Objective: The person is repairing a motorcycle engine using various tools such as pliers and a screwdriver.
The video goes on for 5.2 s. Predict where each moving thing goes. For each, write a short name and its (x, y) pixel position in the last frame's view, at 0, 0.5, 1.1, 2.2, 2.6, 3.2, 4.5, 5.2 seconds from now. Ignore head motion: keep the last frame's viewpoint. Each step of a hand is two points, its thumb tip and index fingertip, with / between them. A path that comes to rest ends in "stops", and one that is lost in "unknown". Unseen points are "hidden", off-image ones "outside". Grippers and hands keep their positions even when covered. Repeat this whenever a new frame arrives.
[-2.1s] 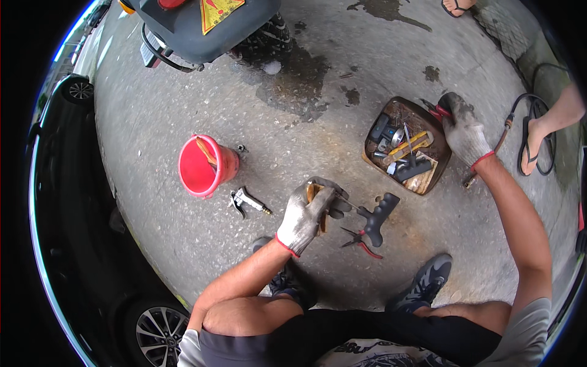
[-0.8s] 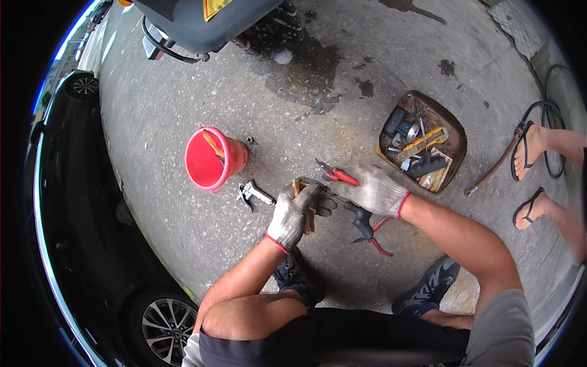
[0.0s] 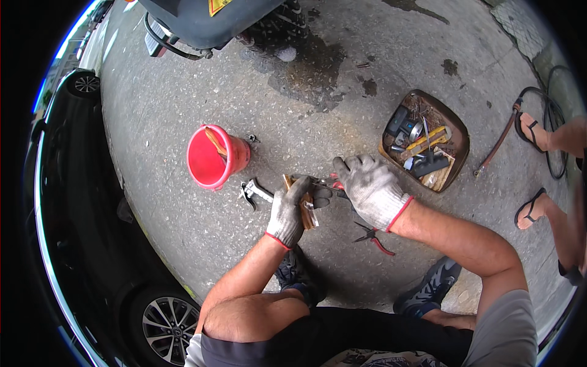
red-handled cutting pliers: (336, 181) (338, 182) (338, 181) (335, 195) (405, 203) (458, 158) (359, 150) (338, 145)
black T-handle tire plug tool: (342, 193) (349, 200) (351, 204) (374, 222) (384, 230) (435, 159) (345, 168) (313, 193)
pack of brown tire plug strips: (305, 207) (306, 202) (303, 202) (299, 168) (283, 138) hidden (436, 145) (436, 145)
single orange-brown tire plug strip: hidden hidden hidden (304, 178) (353, 197) (419, 131) (314, 136) (311, 135)
left hand: (305, 179)/(313, 182) (304, 172)/(314, 174) (306, 173)/(315, 177) (286, 145)/(291, 157) (269, 114)/(277, 118) (406, 145)/(407, 109) (330, 156)/(323, 130) (311, 142)/(334, 154)
right hand: (357, 185)/(345, 160) (354, 187)/(347, 173) (355, 191)/(347, 176) (338, 207)/(346, 191) (408, 219)/(413, 192) (457, 172)/(464, 154) (349, 169)/(354, 167) (327, 166)/(331, 172)

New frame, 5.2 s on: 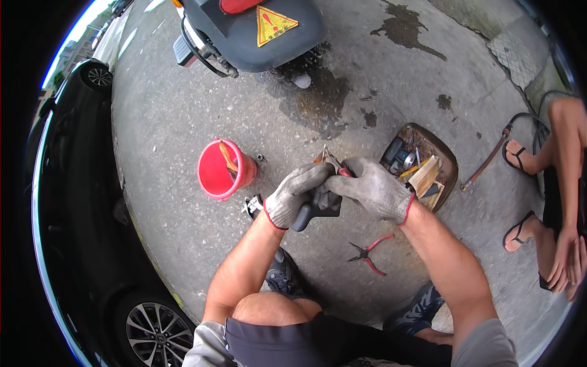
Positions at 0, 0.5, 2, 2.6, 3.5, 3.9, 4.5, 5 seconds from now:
red-handled cutting pliers: (340, 168) (331, 159) (435, 153) stops
black T-handle tire plug tool: (316, 207) (315, 203) (359, 170) (362, 149) (407, 143) (440, 118) (432, 99) (433, 102)
single orange-brown tire plug strip: (319, 157) (297, 147) (320, 118) (312, 115) (290, 120) (326, 89) (361, 43) (365, 45)
left hand: (318, 163)/(337, 175) (314, 154)/(322, 166) (336, 123)/(348, 139) (328, 140)/(339, 142) (261, 125)/(266, 126) (294, 153)/(289, 145) (269, 136)/(267, 133) (249, 129)/(246, 115)
right hand: (331, 183)/(334, 190) (319, 165)/(320, 174) (393, 183)/(398, 151) (349, 154)/(347, 146) (382, 154)/(374, 148) (425, 125)/(416, 119) (408, 90)/(407, 92) (409, 93)/(407, 93)

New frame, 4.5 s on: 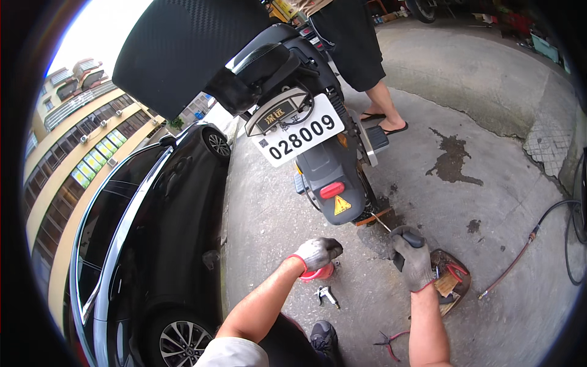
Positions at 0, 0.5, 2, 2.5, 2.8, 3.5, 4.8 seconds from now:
black T-handle tire plug tool: (409, 240) (407, 243) (410, 250) (395, 249) (398, 250) (402, 255) (398, 256)
single orange-brown tire plug strip: (374, 217) (374, 219) (388, 233) (378, 229) (379, 231) stops
left hand: (338, 251)/(339, 249) (328, 246)/(329, 238) (361, 222)/(347, 211) (341, 211)/(343, 203) (358, 224)/(349, 211) (347, 212)/(351, 210) (345, 210)/(349, 207)
right hand: (394, 237)/(395, 238) (392, 240)/(393, 239) (398, 249)/(400, 244) (384, 245)/(387, 239) (386, 247)/(388, 242) (391, 250)/(393, 244) (383, 253)/(387, 247)

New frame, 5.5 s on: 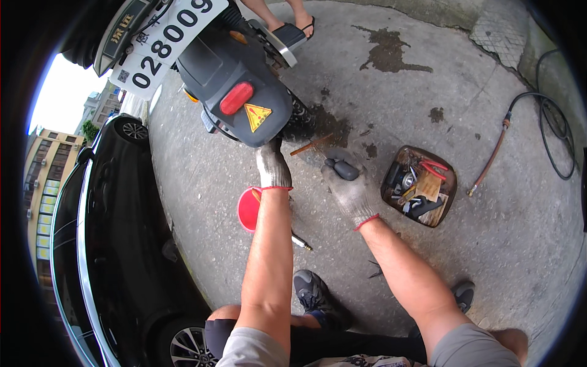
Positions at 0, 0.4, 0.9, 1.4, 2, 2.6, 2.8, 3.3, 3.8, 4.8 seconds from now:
black T-handle tire plug tool: (343, 169) (333, 169) (324, 168) (323, 168) (321, 168) (320, 167) (317, 169) stops
single orange-brown tire plug strip: (312, 144) (305, 143) (300, 139) (300, 140) (298, 138) (296, 141) stops
left hand: (267, 127)/(264, 118) (278, 124)/(272, 114) (282, 116)/(270, 107) (285, 116)/(268, 106) (280, 123)/(270, 114) (276, 118)/(260, 109) (270, 122)/(258, 114) (261, 122)/(256, 113) (266, 121)/(273, 113) (265, 125)/(269, 120)
right hand: (325, 173)/(328, 160) (316, 167)/(320, 155) (308, 166)/(313, 153) (308, 166)/(312, 154) (307, 162)/(309, 154) (306, 161)/(308, 154) (303, 164)/(305, 157) (301, 162)/(302, 155) (300, 162)/(302, 156) (302, 157)/(301, 153)

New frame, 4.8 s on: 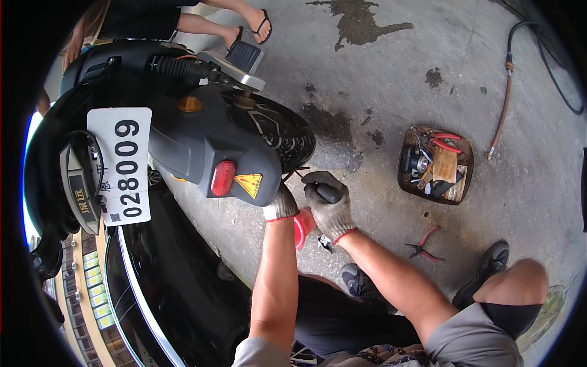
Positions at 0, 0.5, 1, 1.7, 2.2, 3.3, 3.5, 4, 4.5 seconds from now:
black T-handle tire plug tool: (326, 192) (326, 185) (319, 185) (327, 182) (309, 195) (311, 186) (310, 194) (318, 192) (322, 185)
left hand: (263, 163)/(264, 153) (265, 153)/(266, 143) (253, 157)/(256, 145) (263, 161)/(262, 148) (263, 152)/(262, 144) (265, 149)/(259, 140) (271, 151)/(265, 142) (264, 153)/(252, 145) (249, 158)/(246, 146)
right hand: (309, 186)/(307, 182) (311, 184)/(308, 178) (306, 180)/(305, 177) (307, 183)/(308, 179) (306, 190)/(301, 182) (306, 178)/(302, 171) (307, 186)/(303, 177) stops

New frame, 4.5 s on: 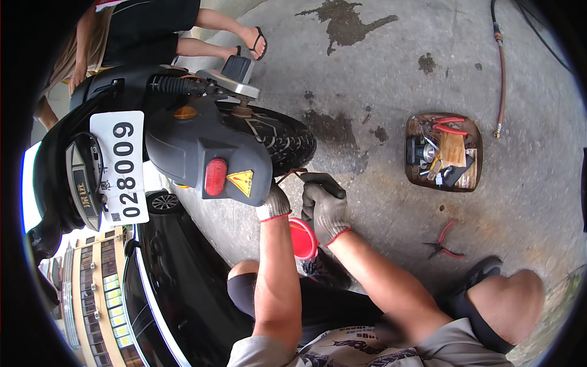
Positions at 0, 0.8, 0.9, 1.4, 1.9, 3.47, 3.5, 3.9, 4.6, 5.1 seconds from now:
black T-handle tire plug tool: (325, 185) (308, 194) (308, 196) (323, 183) (315, 185) (297, 186) (296, 188) (309, 175) (300, 180) (311, 169)
left hand: (250, 165)/(247, 154) (253, 160)/(250, 150) (256, 160)/(253, 150) (257, 158)/(247, 152) (297, 153)/(299, 133) (298, 131)/(276, 124) (298, 132)/(276, 125) (292, 128)/(275, 121) unknown
right hand: (306, 188)/(306, 179) (311, 190)/(304, 180) (311, 191)/(301, 181) (304, 184)/(300, 178) (300, 183)/(298, 180) (297, 182)/(294, 177) (297, 185)/(294, 179) (289, 173)/(290, 170) (296, 178)/(297, 173) (292, 167)/(292, 169)

